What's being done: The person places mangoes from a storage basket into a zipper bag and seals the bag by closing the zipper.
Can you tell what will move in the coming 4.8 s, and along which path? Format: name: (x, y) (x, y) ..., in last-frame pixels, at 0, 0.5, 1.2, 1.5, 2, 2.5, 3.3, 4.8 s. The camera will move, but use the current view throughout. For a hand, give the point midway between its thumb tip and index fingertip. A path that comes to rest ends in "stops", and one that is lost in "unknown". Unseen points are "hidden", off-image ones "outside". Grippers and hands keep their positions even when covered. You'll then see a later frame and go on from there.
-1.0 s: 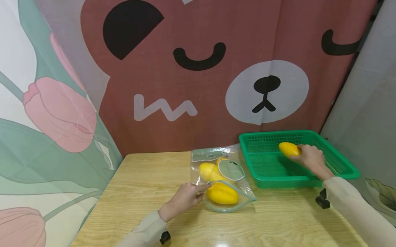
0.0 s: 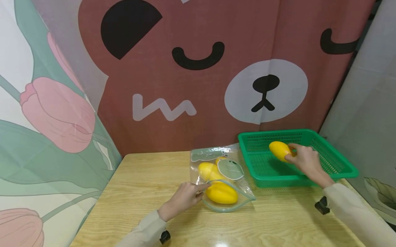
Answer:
yellow mango: (280, 151) (264, 153) (264, 153) (264, 153) (264, 153) (266, 154) (268, 155) (268, 149)
right hand: (291, 149) (280, 154) (273, 155) (272, 154) (272, 158) (272, 156) (273, 157) (274, 151)

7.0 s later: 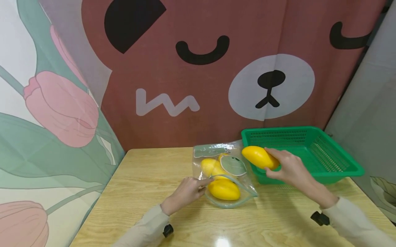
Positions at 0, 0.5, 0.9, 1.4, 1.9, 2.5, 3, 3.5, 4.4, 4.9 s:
yellow mango: (260, 158) (253, 167) (248, 173) (241, 184) (233, 199) (231, 203) (227, 199) (224, 193) (221, 187) (221, 189)
right hand: (268, 160) (260, 169) (256, 175) (249, 185) (241, 199) (238, 204) (233, 201) (229, 194) (226, 188) (229, 192)

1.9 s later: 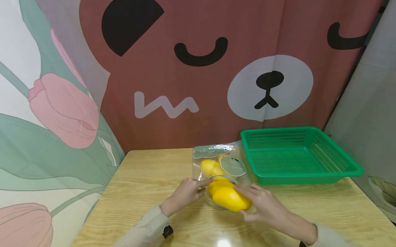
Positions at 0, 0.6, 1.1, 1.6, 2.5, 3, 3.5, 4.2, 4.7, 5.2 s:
yellow mango: (232, 199) (230, 204) (225, 200) (222, 194) (220, 188) (220, 191) (221, 192) (224, 188) stops
left hand: (211, 186) (211, 186) (210, 186) (211, 186) (211, 187) (209, 188) (207, 194) (196, 191) (193, 194) (194, 196)
right hand: (240, 199) (237, 205) (232, 201) (228, 195) (225, 188) (228, 193) (227, 196) (209, 198) (202, 199) (200, 199)

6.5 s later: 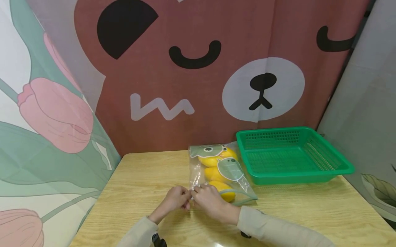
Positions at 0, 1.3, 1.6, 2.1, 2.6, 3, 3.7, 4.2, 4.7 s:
right hand: (196, 197) (211, 199) (214, 199) (223, 198) (232, 194) (241, 191) (253, 192) (256, 192) (258, 195)

